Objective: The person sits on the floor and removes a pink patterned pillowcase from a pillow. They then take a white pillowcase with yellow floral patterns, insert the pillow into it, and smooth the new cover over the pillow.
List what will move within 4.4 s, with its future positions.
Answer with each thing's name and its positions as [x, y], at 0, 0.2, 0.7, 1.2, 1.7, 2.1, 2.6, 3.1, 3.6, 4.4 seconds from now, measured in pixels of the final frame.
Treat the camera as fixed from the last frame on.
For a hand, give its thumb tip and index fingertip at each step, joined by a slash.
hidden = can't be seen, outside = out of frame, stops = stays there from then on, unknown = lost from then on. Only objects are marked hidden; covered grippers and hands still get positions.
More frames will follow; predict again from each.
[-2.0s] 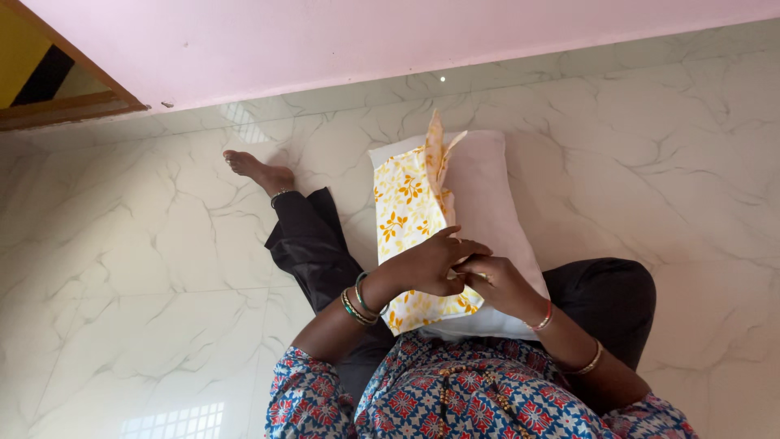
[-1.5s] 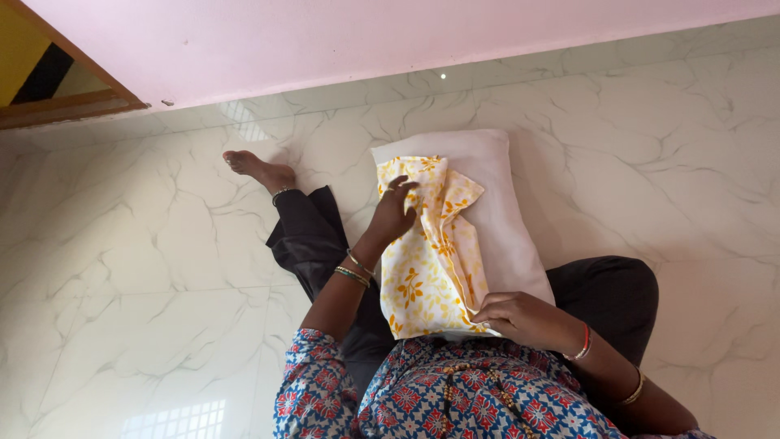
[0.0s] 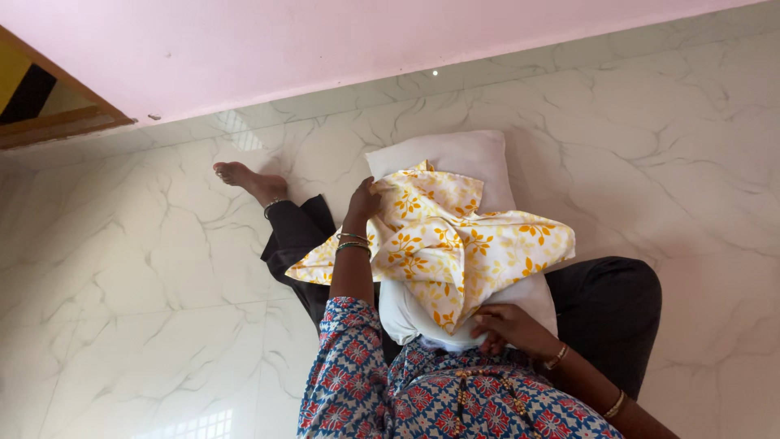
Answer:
white pillowcase with yellow floral pattern: [441, 244] [441, 243] [432, 206] [428, 219] [484, 254] [490, 252] [520, 244] [503, 236] [472, 107] [458, 251]
left hand: [378, 190]/[372, 177] [380, 185]/[373, 191] [274, 151]/[285, 152] [234, 162]/[248, 163] [352, 241]/[349, 225] [406, 320]/[397, 327] [341, 253]/[340, 246] [338, 224]/[344, 218] [296, 169]/[297, 164] [350, 324]/[353, 319]
right hand: [481, 315]/[475, 321] [481, 299]/[474, 309] [582, 201]/[579, 204] [605, 180]/[618, 147] [594, 182]/[615, 134] [623, 187]/[623, 172] [711, 160]/[725, 159] [649, 139]/[649, 127] [644, 98]/[662, 83] [590, 284]/[581, 272]

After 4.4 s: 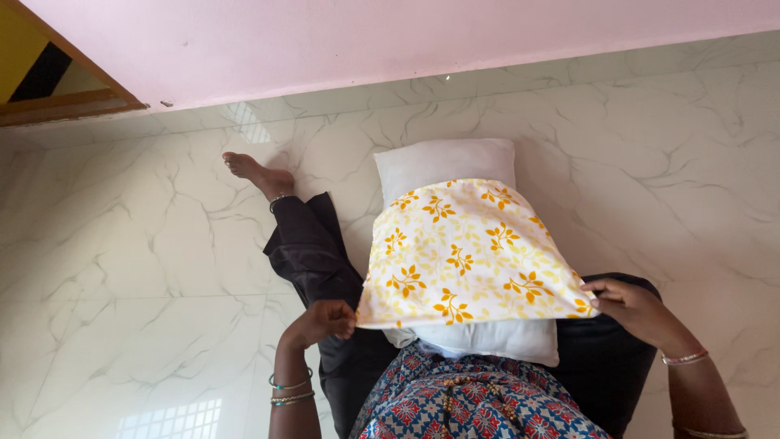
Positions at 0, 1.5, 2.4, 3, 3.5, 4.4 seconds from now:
white pillowcase with yellow floral pattern: [463, 256] [460, 235] [423, 270] [442, 291] [452, 119] [418, 146]
left hand: [351, 322]/[354, 317] [339, 172]/[341, 174] [256, 217]/[249, 216] [264, 271]/[252, 269] [285, 111]/[277, 101] [278, 179]/[271, 177]
right hand: [595, 298]/[586, 285] [577, 158]/[577, 160] [606, 220]/[601, 216] [628, 240]/[630, 235] [657, 48]/[654, 32] [542, 79]/[532, 79]

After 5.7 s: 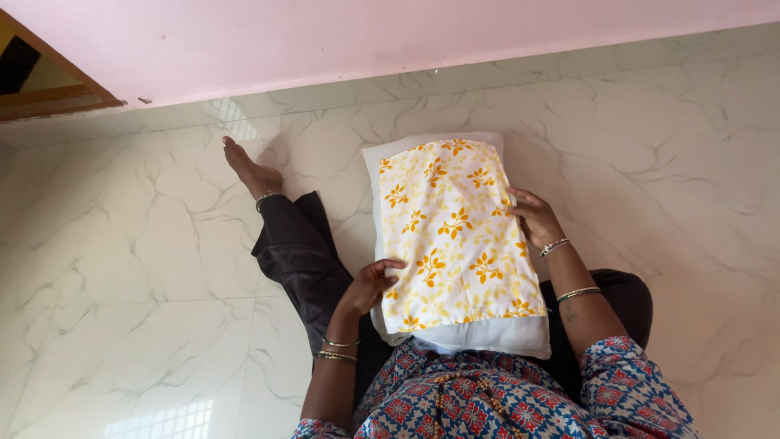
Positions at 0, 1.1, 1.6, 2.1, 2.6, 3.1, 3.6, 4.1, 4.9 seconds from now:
white pillowcase with yellow floral pattern: [453, 234] [444, 212] [449, 225] [450, 227] [446, 224] [445, 225] [440, 216] [452, 217] [450, 221]
left hand: [398, 276]/[402, 262] [390, 226]/[397, 216] [394, 297]/[392, 274] [429, 218]/[430, 202] [433, 222]/[411, 202] [447, 189]/[435, 165] [392, 170]/[371, 163] [436, 158]/[415, 147] [425, 153]/[399, 143]
right hand: [508, 208]/[507, 188] [432, 253]/[426, 228] [448, 304]/[450, 271] [482, 224]/[491, 197] [463, 213]/[490, 197] [434, 183]/[437, 167] [455, 161]/[475, 145] [464, 154]/[483, 141] [453, 149]/[476, 138]

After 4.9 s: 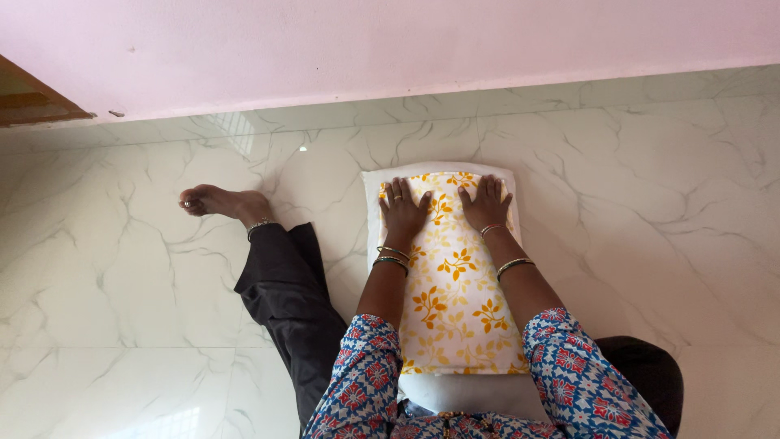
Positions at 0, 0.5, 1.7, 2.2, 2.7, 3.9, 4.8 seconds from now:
white pillowcase with yellow floral pattern: [453, 271] [461, 281] [457, 292] [452, 291] [455, 295] [453, 297] [447, 302]
left hand: [429, 194]/[400, 179] [440, 246]/[423, 217] [457, 352]/[444, 315] [444, 355]/[420, 316] [389, 344]/[373, 317] [489, 374]/[464, 318] [511, 432]/[506, 365]
right hand: [461, 190]/[486, 176] [495, 236]/[519, 217] [456, 342]/[477, 309] [492, 342]/[528, 311] [526, 364]/[543, 333] [454, 282]/[466, 250] [399, 254]/[399, 227]

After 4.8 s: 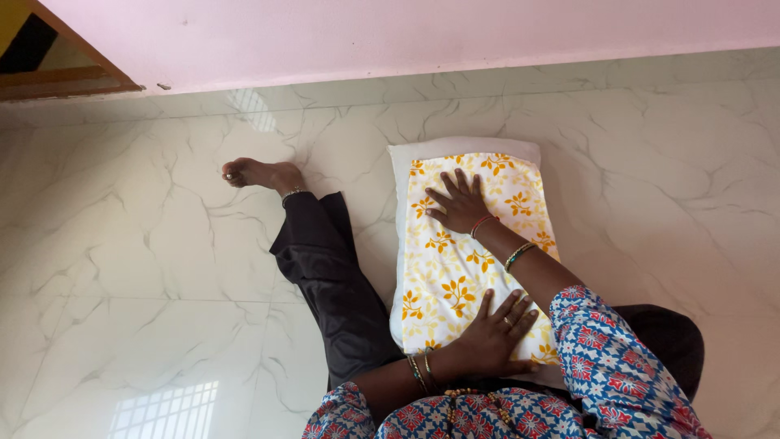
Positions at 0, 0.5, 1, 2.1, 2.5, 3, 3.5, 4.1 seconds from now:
white pillowcase with yellow floral pattern: [475, 254] [474, 253] [477, 228] [480, 234] [476, 228] [476, 229] [480, 231] [498, 245]
white pillow: [473, 256] [473, 256] [473, 256] [473, 256] [473, 256] [473, 256] [479, 255] [496, 256]
left hand: [535, 369]/[531, 310] [446, 210]/[442, 195] [417, 145]/[420, 137] [393, 296]/[392, 284] [481, 268]/[470, 239] [483, 281]/[461, 246] [471, 360]/[483, 310] [436, 243]/[434, 224]
right hand: [428, 214]/[428, 190] [495, 163]/[503, 151] [533, 147]/[537, 129] [568, 298]/[570, 282] [472, 260]/[481, 233] [481, 258]/[511, 233] [517, 263]/[543, 236] [466, 292]/[468, 285]

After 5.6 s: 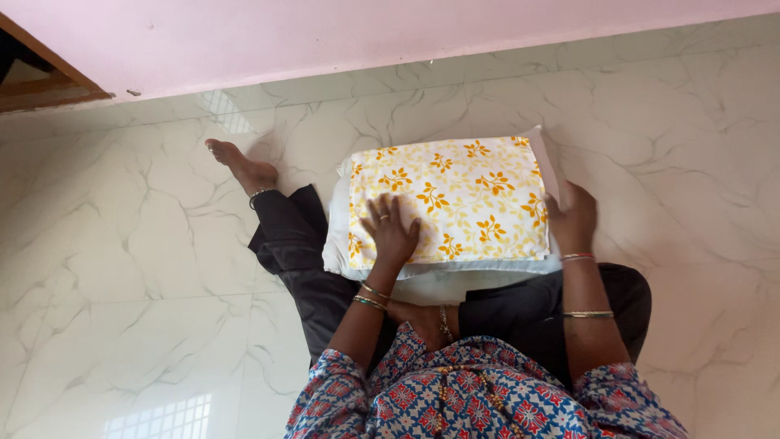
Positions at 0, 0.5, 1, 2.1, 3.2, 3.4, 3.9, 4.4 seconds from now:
white pillowcase with yellow floral pattern: [448, 202] [446, 198] [445, 200] [442, 205] [449, 209] [445, 218] [451, 206] [449, 209]
left hand: [420, 221]/[398, 196] [418, 188]/[402, 167] [400, 184]/[380, 166] [383, 168]/[360, 162] [435, 185]/[418, 162] [455, 214]/[435, 186] [456, 201]/[442, 187] [447, 208]/[431, 186]
right hand: [537, 199]/[557, 184] [453, 186]/[468, 166] [507, 173]/[537, 157] [480, 153]/[498, 142] [456, 175]/[469, 154] [437, 204]/[441, 180] stops

